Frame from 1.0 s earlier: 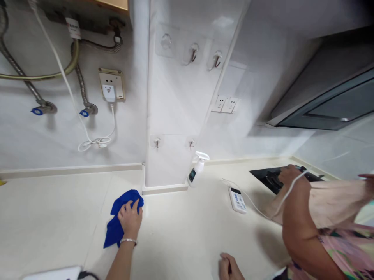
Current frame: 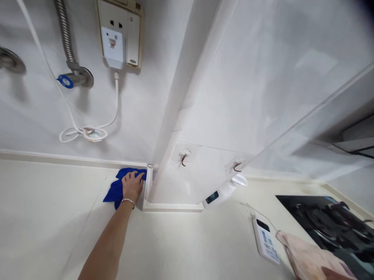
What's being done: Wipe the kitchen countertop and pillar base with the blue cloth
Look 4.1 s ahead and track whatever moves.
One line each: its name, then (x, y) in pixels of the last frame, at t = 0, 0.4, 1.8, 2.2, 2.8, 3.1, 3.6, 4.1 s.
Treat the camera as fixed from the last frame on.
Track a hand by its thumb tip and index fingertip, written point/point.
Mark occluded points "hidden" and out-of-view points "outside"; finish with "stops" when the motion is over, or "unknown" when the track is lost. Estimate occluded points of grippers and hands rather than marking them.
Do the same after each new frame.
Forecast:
blue cloth: (124, 187) (122, 189) outside (205, 249) (112, 251) (92, 237) (105, 221) (127, 188)
left hand: (141, 180)/(143, 174) (139, 182)/(142, 176) outside (225, 276)/(233, 267) (137, 240)/(142, 229) (123, 222)/(120, 209) (126, 213)/(127, 202) (142, 178)/(141, 173)
right hand: (284, 246)/(278, 232) (318, 249)/(301, 252) unknown

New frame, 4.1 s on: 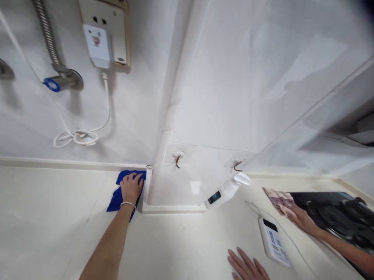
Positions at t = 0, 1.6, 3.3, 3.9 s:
blue cloth: (127, 191) outside outside (115, 245)
left hand: (141, 179)/(141, 175) outside outside (133, 223)/(131, 213)

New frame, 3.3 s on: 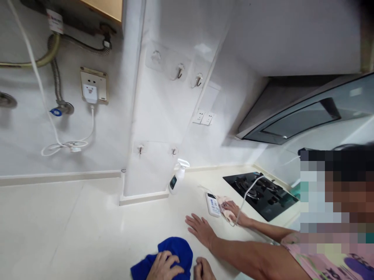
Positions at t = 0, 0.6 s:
blue cloth: (165, 261) (98, 232)
left hand: outside/(183, 273) (112, 212)/(110, 207)
right hand: (200, 255)/(195, 254) (202, 219)/(194, 216)

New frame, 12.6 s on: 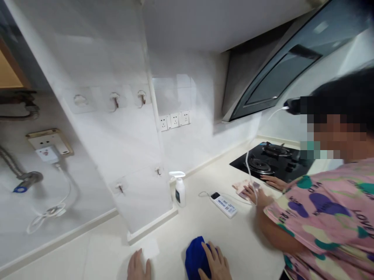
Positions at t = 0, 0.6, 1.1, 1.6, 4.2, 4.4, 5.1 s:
blue cloth: (199, 259) (189, 240) (171, 228) (151, 248) (229, 265) outside outside
left hand: (146, 260)/(140, 251) (128, 262)/(119, 254) (129, 260)/(120, 254) (129, 260)/(120, 253) (132, 258)/(122, 247) (130, 259)/(121, 252) outside
right hand: (204, 271)/(202, 246) (190, 232)/(190, 225) (169, 223)/(175, 212) (150, 252)/(147, 230) (220, 260)/(224, 243) outside/(183, 265) outside

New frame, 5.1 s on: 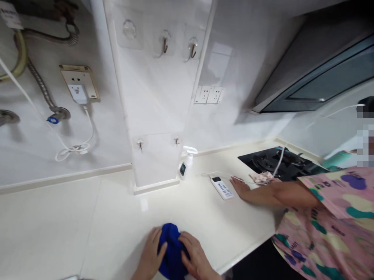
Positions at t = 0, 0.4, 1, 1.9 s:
blue cloth: (172, 250) (176, 255) (167, 244) (176, 238)
left hand: (160, 241)/(161, 231) (166, 241)/(165, 241) (155, 227)/(152, 214) (155, 249)/(155, 239)
right hand: (185, 252)/(177, 240) (190, 239)/(186, 240) (187, 256)/(180, 242) (201, 251)/(197, 235)

